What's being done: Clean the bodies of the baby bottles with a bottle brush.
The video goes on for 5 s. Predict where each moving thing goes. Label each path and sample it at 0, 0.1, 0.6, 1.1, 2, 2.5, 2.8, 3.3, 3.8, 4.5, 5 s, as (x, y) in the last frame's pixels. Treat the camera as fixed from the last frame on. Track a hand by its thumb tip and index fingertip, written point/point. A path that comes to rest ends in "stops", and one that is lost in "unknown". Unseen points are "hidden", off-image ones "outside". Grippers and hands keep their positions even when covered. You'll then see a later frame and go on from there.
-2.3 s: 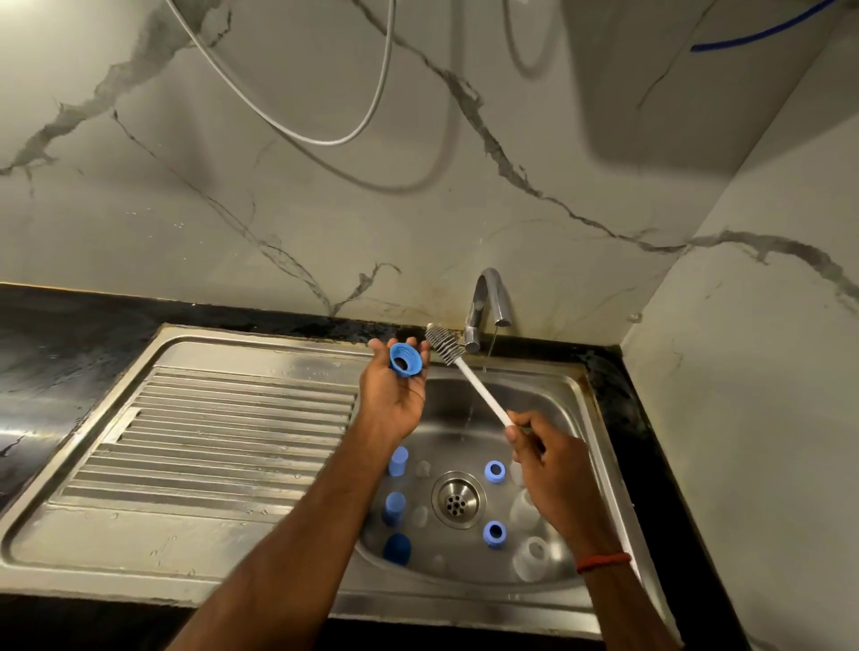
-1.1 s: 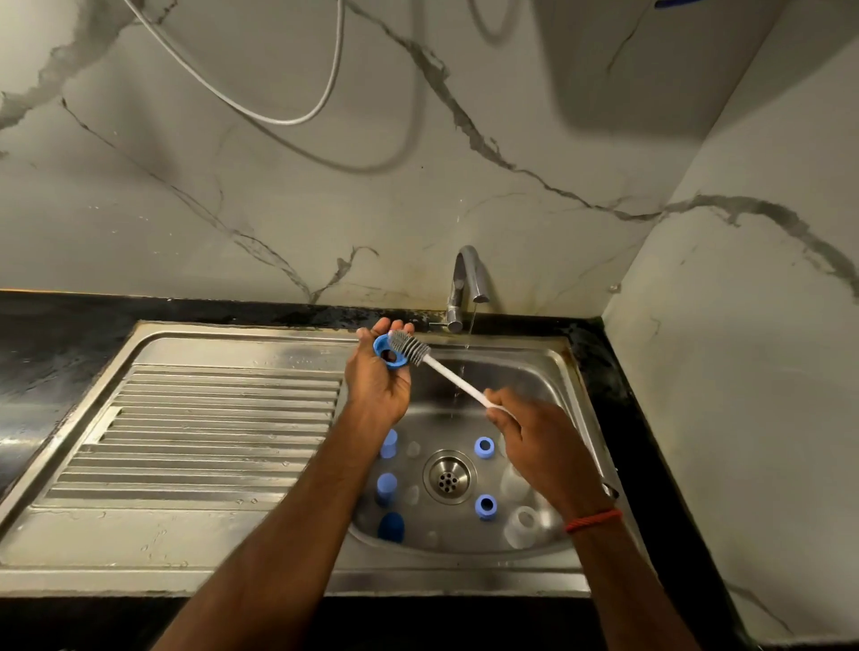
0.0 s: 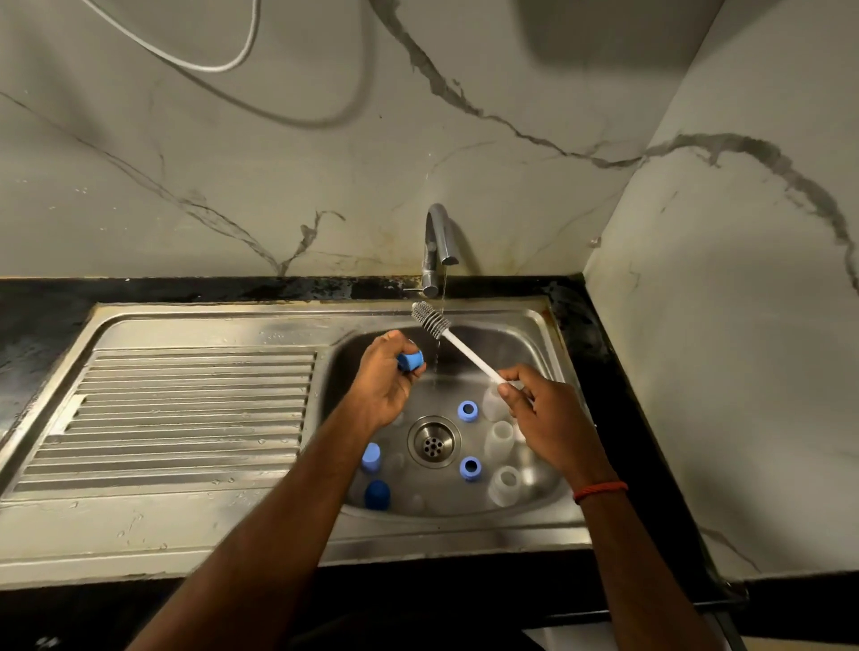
white bottle brush with grey bristles: (474, 358) (480, 360) (502, 376) (505, 387) (492, 371) (479, 336) (470, 342) (413, 342) (415, 354) (401, 358) (402, 337)
teal-blue bottle screw ring: (411, 360) (421, 364) (440, 418) (452, 474) (459, 502) stops
clear bottle nipple: (416, 503) (416, 503) (416, 503) hidden hidden (439, 424) (412, 350) (368, 322) (350, 321) hidden hidden
left hand: (414, 346)/(409, 342) (429, 356)/(421, 350) (454, 420)/(447, 409) (464, 489)/(451, 467) (424, 493)/(421, 472) (428, 428)/(435, 422) (397, 356)/(404, 345) (373, 312)/(384, 312) (353, 312)/(360, 309) (340, 300)/(356, 286) (334, 279)/(350, 270)
right hand: (503, 386)/(501, 384) (507, 386)/(506, 383) (515, 398)/(520, 391) (523, 410)/(525, 403) (520, 401)/(510, 380) (504, 359)/(497, 340) (494, 361)/(486, 349) (440, 371)/(431, 346) (446, 380)/(433, 357) (431, 377)/(419, 390) (431, 355)/(423, 361)

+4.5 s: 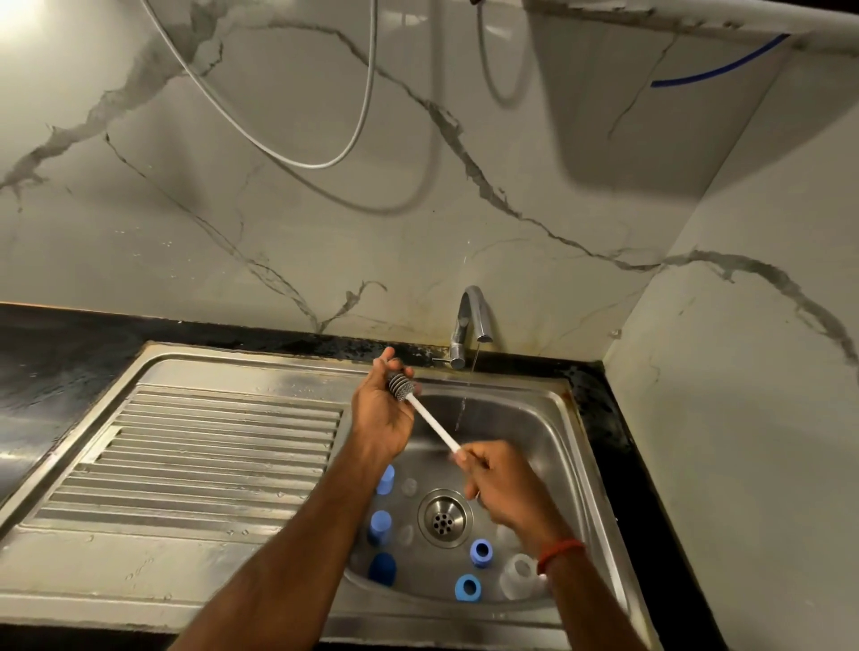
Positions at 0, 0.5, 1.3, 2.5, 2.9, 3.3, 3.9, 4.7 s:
white bottle brush with grey bristles: (435, 425) (437, 405) (440, 396) (458, 400) (481, 399) (447, 410) (450, 437) (420, 433)
clear bottle nipple: hidden hidden hidden (406, 368) (404, 382) (406, 388) (384, 385) hidden
left hand: (380, 363)/(396, 353) (379, 344)/(395, 337) (358, 347)/(422, 356) (411, 371)/(414, 368) (414, 371)/(405, 377) (380, 360)/(415, 380) (369, 360)/(396, 372) (330, 345)/(373, 374)
right hand: (461, 447)/(449, 459) (463, 426)/(453, 430) (460, 425)/(454, 419) (480, 428)/(476, 441) (501, 429)/(492, 439) (469, 438)/(461, 447) (477, 464)/(470, 473) (439, 463)/(435, 474)

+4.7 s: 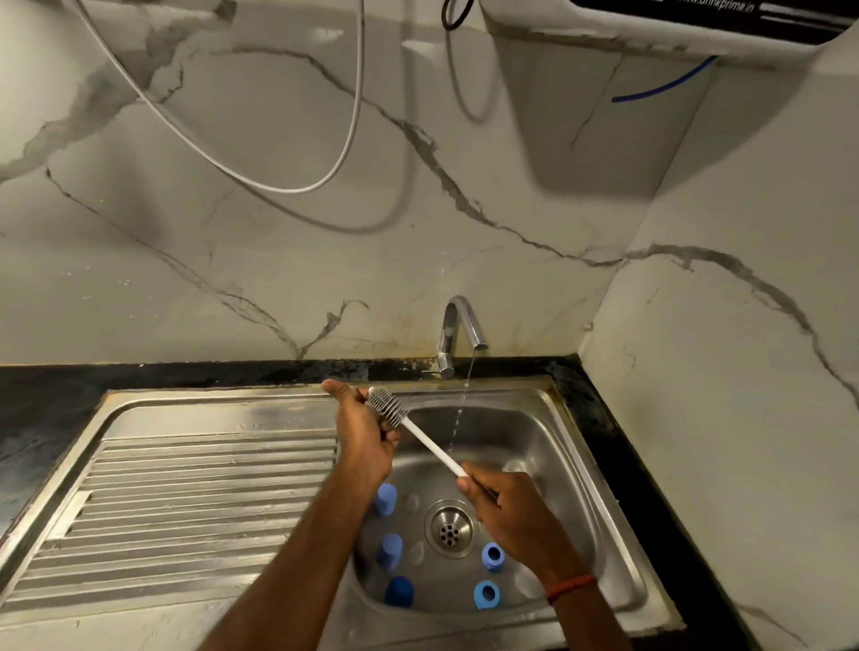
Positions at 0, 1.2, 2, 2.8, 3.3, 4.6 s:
white bottle brush with grey bristles: (436, 450) (456, 437) (458, 444) (492, 462) (509, 476) (512, 454)
clear bottle nipple: hidden (413, 411) (412, 422) (442, 464) hidden (444, 598)
left hand: (333, 373)/(380, 397) (409, 396)/(412, 391) (403, 404)/(407, 414) (433, 466)/(432, 459) (437, 569)/(442, 564) (412, 561)/(411, 561)
right hand: (460, 478)/(457, 489) (474, 467)/(475, 480) (479, 473)/(477, 486) (513, 486)/(502, 485) (533, 498)/(526, 504) (538, 480)/(524, 464)

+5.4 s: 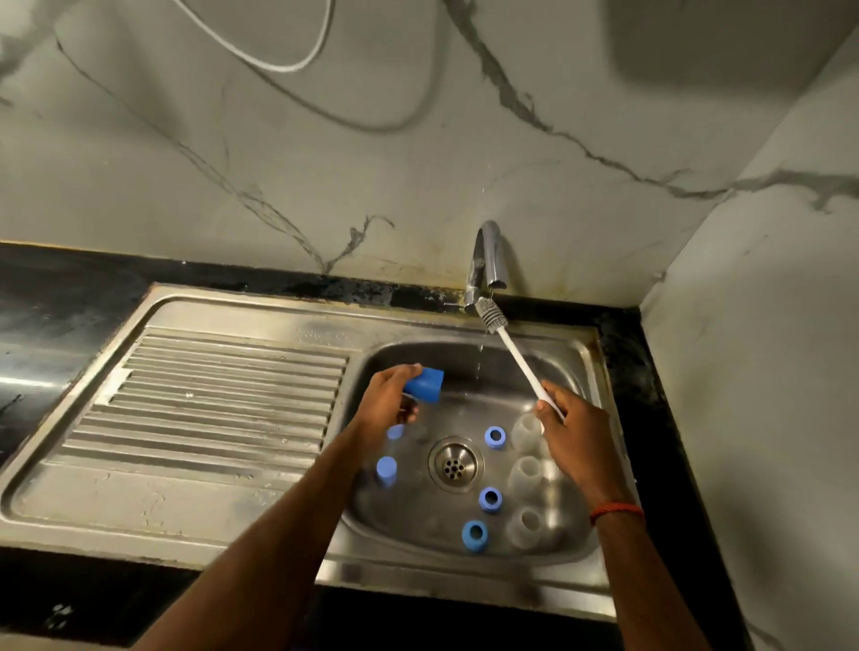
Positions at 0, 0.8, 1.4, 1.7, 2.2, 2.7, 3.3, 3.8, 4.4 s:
white bottle brush with grey bristles: (522, 364) (449, 380) (432, 385) (437, 364) (448, 391) (424, 387) (443, 362) (460, 371) (425, 365)
dark blue bottle cap: (424, 384) (405, 363) (388, 348) (394, 344) (370, 342) (379, 334) (380, 330) (368, 332) (368, 326)
left hand: (417, 370)/(425, 378) (392, 336)/(417, 343) (374, 309)/(401, 319) (364, 297)/(414, 321) (358, 306)/(394, 328) (373, 302)/(386, 314) (360, 287)/(388, 308) (339, 289)/(387, 315) (361, 304)/(396, 320)
right hand: (543, 401)/(539, 382) (476, 412)/(467, 394) (460, 417)/(450, 394) (461, 397)/(456, 372) (478, 413)/(474, 394) (447, 412)/(447, 396) (474, 380)/(472, 382) (484, 401)/(475, 404) (444, 401)/(433, 399)

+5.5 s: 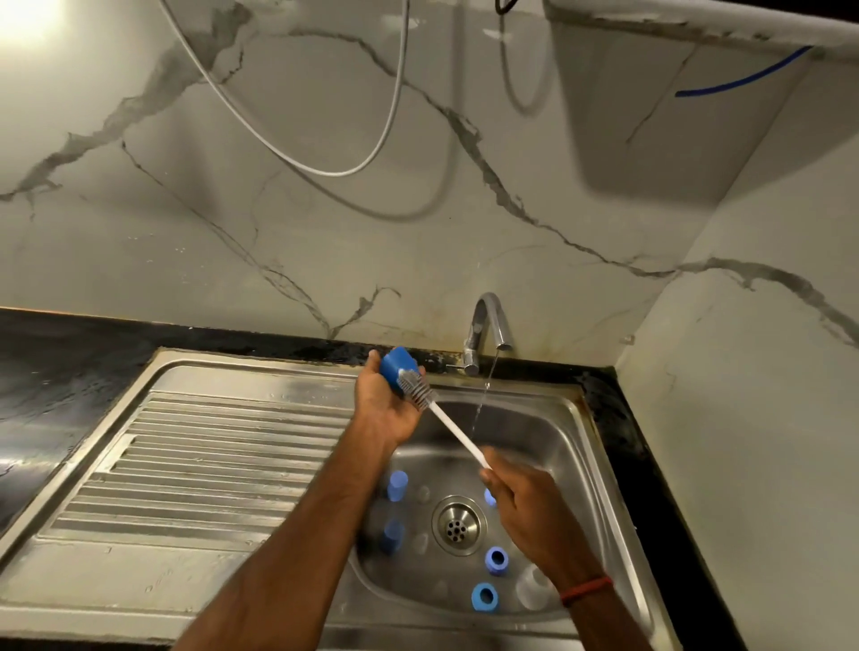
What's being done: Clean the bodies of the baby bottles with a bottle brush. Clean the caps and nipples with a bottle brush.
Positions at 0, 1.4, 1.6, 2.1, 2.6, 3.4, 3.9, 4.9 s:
white bottle brush with grey bristles: (459, 435) (449, 438) (467, 414) (487, 444) (522, 463) (536, 481) (545, 456) (529, 416)
dark blue bottle cap: (399, 368) (411, 397) (414, 382) (416, 411) (430, 482) (411, 584) stops
left hand: (380, 349)/(410, 357) (396, 360)/(403, 380) (396, 345)/(410, 366) (403, 371)/(416, 387) (442, 477)/(439, 469) (413, 569)/(423, 567) (454, 552)/(449, 534) (527, 534)/(535, 498)
right hand: (482, 470)/(472, 446) (478, 456)/(471, 448) (496, 437)/(490, 429) (518, 464)/(513, 462) (552, 487)/(541, 480) (563, 503)/(552, 495) (569, 487)/(558, 472) (555, 438)/(549, 420)

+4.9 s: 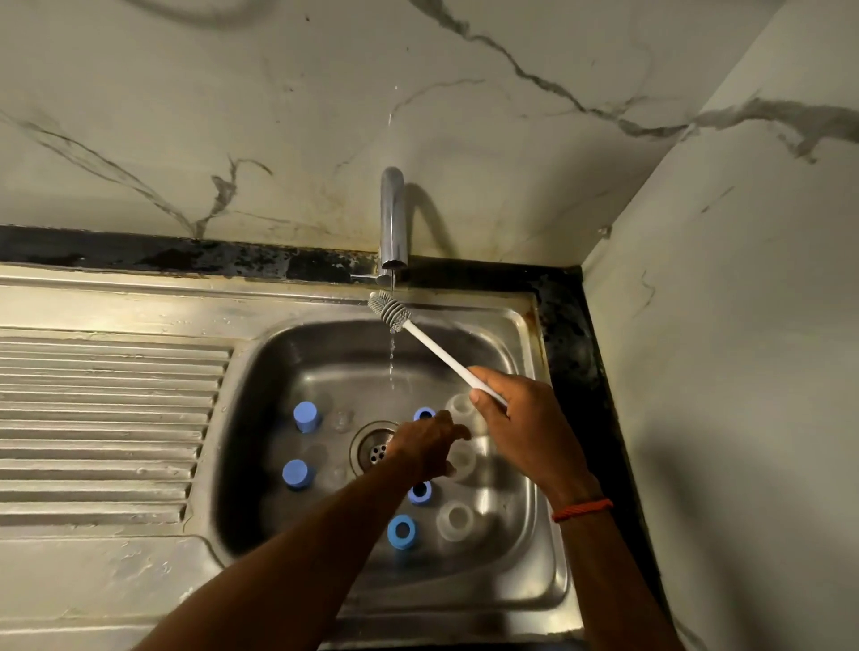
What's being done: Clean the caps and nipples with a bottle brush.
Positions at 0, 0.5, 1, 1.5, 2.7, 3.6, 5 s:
white bottle brush with grey bristles: (444, 356) (443, 349) (427, 388) (412, 396) (340, 442) (302, 436) (249, 452)
clear baby bottle body: (459, 460) (428, 436) (377, 366) (357, 376) (297, 358) (227, 360) (199, 348)
left hand: (451, 471)/(467, 428) (443, 442)/(434, 412) (352, 350)/(386, 353) (326, 340)/(362, 352) (219, 290)/(284, 318) (55, 288)/(176, 313) (140, 307)/(144, 315)
right hand: (474, 387)/(472, 360) (474, 381)/(470, 362) (460, 419)/(448, 397) (448, 436)/(445, 401) (359, 470)/(374, 471) (332, 450)/(350, 479) (283, 481)/(294, 469)

